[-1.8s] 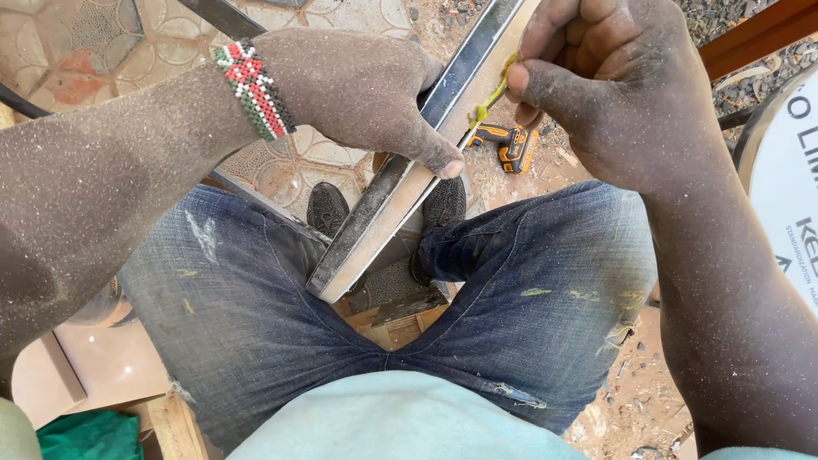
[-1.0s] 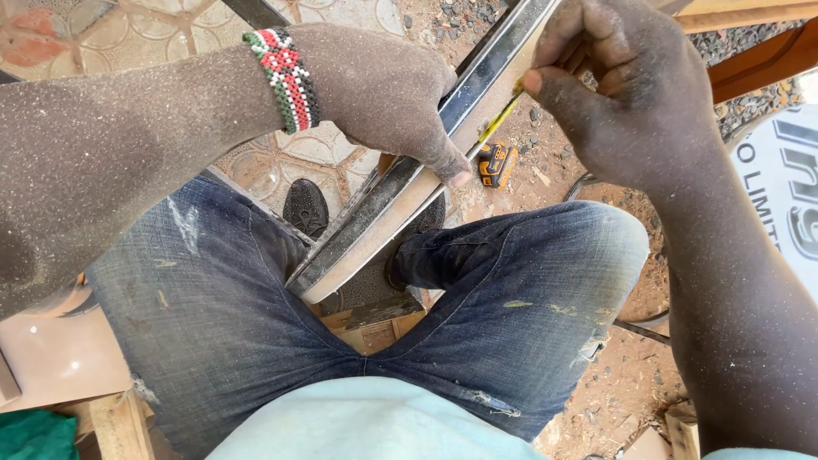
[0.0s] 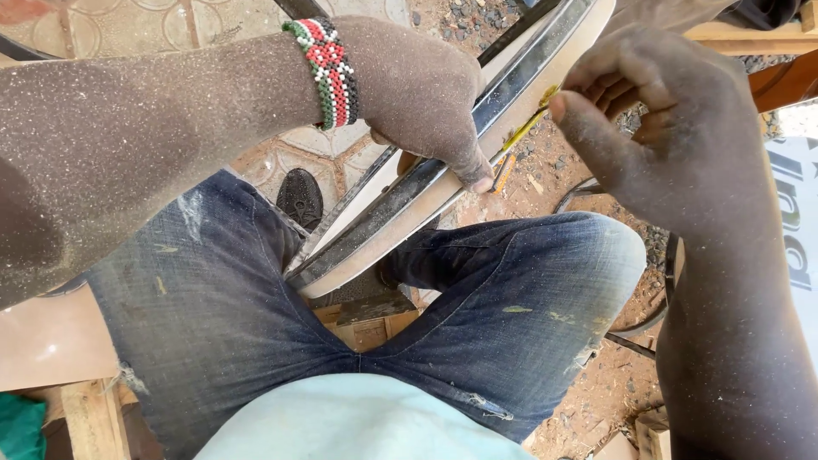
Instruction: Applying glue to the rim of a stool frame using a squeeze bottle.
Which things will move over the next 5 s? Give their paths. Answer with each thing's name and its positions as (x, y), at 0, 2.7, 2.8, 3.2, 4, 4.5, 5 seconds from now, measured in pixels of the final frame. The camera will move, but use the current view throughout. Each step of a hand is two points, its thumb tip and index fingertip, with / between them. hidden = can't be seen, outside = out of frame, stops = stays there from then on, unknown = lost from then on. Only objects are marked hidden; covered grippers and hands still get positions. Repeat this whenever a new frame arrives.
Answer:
round stool with black metal frame and wooden seat: (454, 147) (471, 158) (466, 158) (479, 159) (490, 156) (487, 151) (491, 101)
yellow glue squeeze bottle: hidden hidden hidden hidden (692, 121) (716, 157) (708, 162)
left hand: (486, 193)/(428, 134) (444, 211)/(424, 181) (437, 216)/(416, 194) (437, 238)/(401, 209) (449, 212)/(429, 197) (446, 204)/(439, 192) (459, 158)/(444, 155)

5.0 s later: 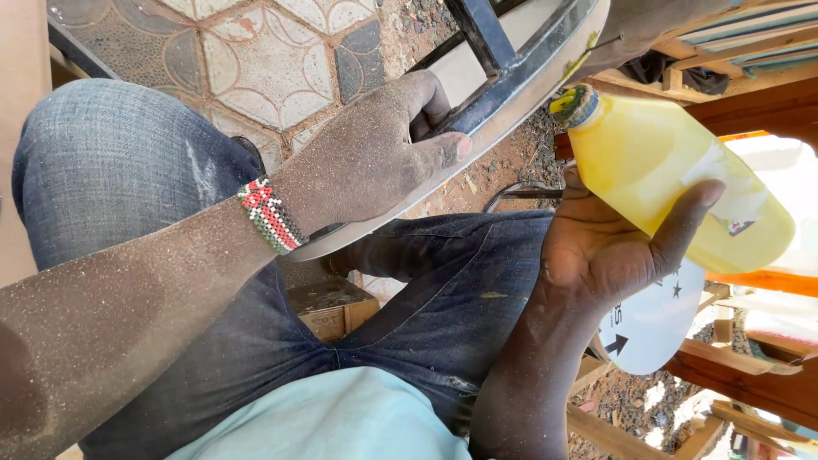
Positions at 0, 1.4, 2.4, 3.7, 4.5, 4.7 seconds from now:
yellow glue squeeze bottle: (677, 179) (638, 196) (670, 175) (700, 84) (689, 109) (690, 108)
right hand: (712, 191)/(694, 129) (667, 213)/(665, 156) (696, 187)/(673, 108) (780, 105)/(817, 67) (759, 137)/(790, 78) (763, 131)/(788, 72)

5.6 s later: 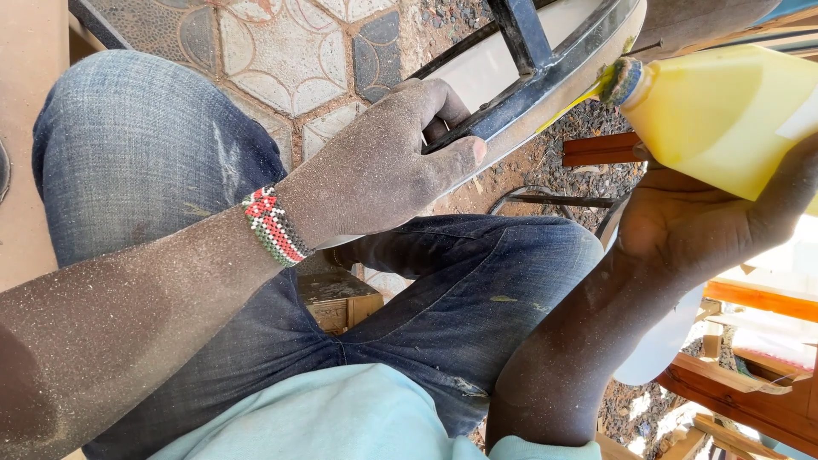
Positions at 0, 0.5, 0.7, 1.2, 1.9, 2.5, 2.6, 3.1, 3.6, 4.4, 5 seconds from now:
yellow glue squeeze bottle: (731, 121) (730, 123) (731, 125) (722, 132) (729, 122) (745, 117) (746, 117) (750, 111) (755, 105) (767, 92) (772, 86)
left hand: (477, 149)/(465, 140) (477, 150)/(467, 142) (478, 149)/(466, 144) (476, 151)/(466, 145) (476, 152)/(463, 145) (477, 153)/(464, 145) (476, 153)/(464, 144) (475, 152)/(462, 145) (478, 169)/(457, 146) stops
right hand: (817, 150)/(794, 81) (803, 154)/(781, 84) (803, 158)/(783, 90) (803, 171)/outside (810, 164)/outside (813, 166)/outside (814, 165)/outside outside outside outside outside

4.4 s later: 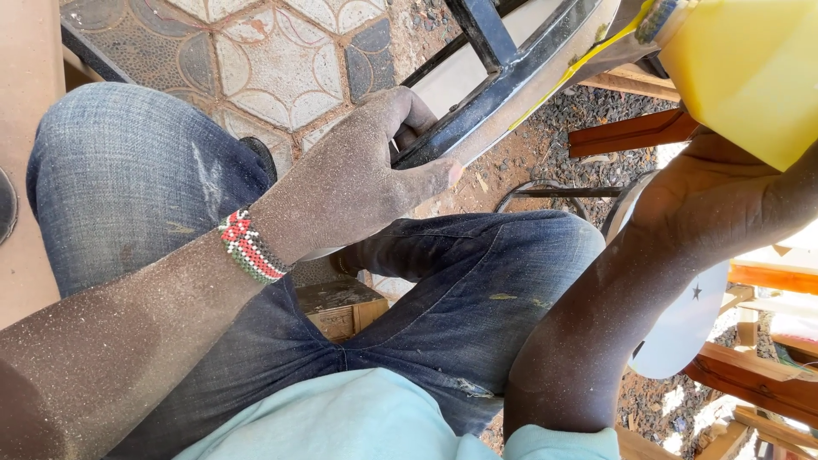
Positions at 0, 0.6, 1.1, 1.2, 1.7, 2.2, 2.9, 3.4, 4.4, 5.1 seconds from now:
yellow glue squeeze bottle: (751, 70) (755, 64) (757, 62) (758, 62) (758, 58) (762, 58) (749, 65) (735, 69) (735, 82) (728, 93)
right hand: outside outside/(809, 82) outside outside outside/(817, 81) outside/(791, 90) (813, 124)/(814, 78) (798, 121)/outside (800, 136)/outside (807, 148)/outside

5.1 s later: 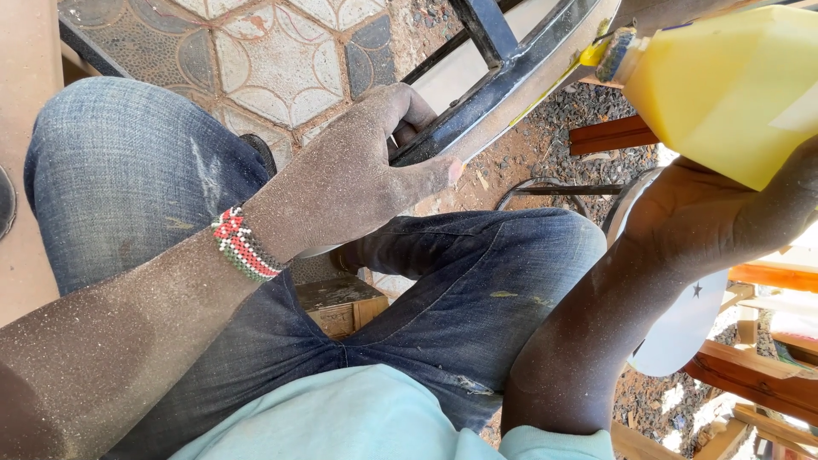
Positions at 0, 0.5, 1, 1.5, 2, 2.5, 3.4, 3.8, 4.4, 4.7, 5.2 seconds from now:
yellow glue squeeze bottle: (731, 92) (728, 100) (719, 107) (713, 114) (708, 116) (705, 116) (703, 121) (692, 127) (681, 135) (674, 141) (671, 148)
left hand: (455, 169)/(433, 146) (455, 168)/(434, 145) (454, 167)/(433, 143) (453, 169)/(433, 141) (453, 168)/(432, 141) (453, 169)/(432, 141) (461, 164)/(440, 139) (458, 163)/(439, 138) (458, 163)/(441, 137) (460, 165)/(444, 135) (452, 175)/(442, 118)
right hand: (810, 147)/outside (811, 156)/outside (804, 163)/outside (802, 174)/(817, 103) (799, 172)/(809, 95) (797, 168)/(801, 88) (797, 174)/(813, 102) (785, 181)/(794, 104) (779, 185)/(784, 102) (773, 191)/(782, 109) (762, 194)/(774, 105)

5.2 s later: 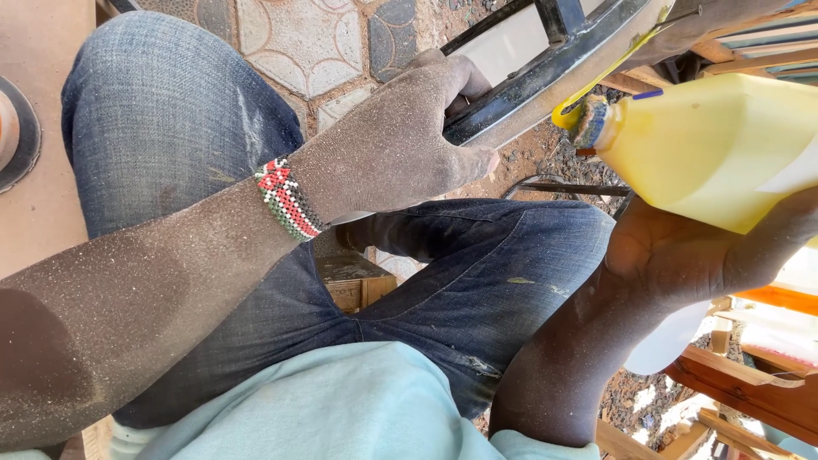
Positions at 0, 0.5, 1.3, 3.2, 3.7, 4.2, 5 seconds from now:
round stool with black metal frame and wooden seat: (560, 64) (560, 66) (559, 66) (532, 72) (535, 72) (533, 75) (502, 81)
yellow glue squeeze bottle: (716, 149) (713, 154) (729, 123) hidden hidden hidden (764, 203)
left hand: (487, 158)/(483, 99) (484, 163)/(483, 98) (483, 165)/(484, 99) (474, 160)/(475, 98) (473, 161)/(476, 97) (477, 163)/(481, 96) (472, 135)/(457, 66)
right hand: (815, 199)/outside (814, 201)/(817, 115) (817, 174)/(814, 99) unknown

